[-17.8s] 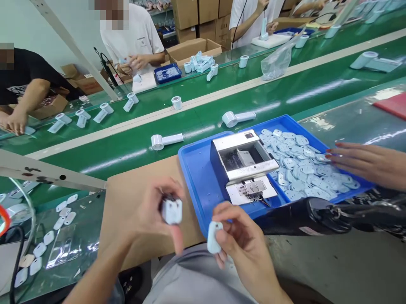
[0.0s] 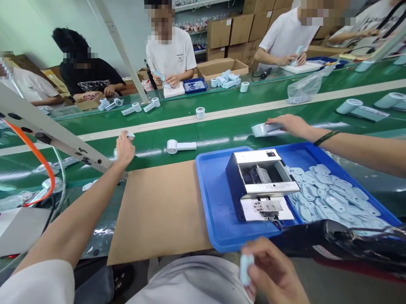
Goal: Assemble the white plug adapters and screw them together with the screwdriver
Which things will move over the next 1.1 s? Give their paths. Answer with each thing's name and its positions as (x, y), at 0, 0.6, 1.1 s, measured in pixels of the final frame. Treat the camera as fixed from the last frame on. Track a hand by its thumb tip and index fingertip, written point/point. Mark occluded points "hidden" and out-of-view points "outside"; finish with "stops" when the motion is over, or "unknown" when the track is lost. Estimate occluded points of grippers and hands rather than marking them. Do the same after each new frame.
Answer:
pale blue-white plastic housing: (126, 142) (198, 239) (208, 225)
pale blue end cap: hidden (207, 239) (210, 227)
left hand: (133, 138)/(128, 134) outside/(212, 226) (226, 243)/(214, 218)

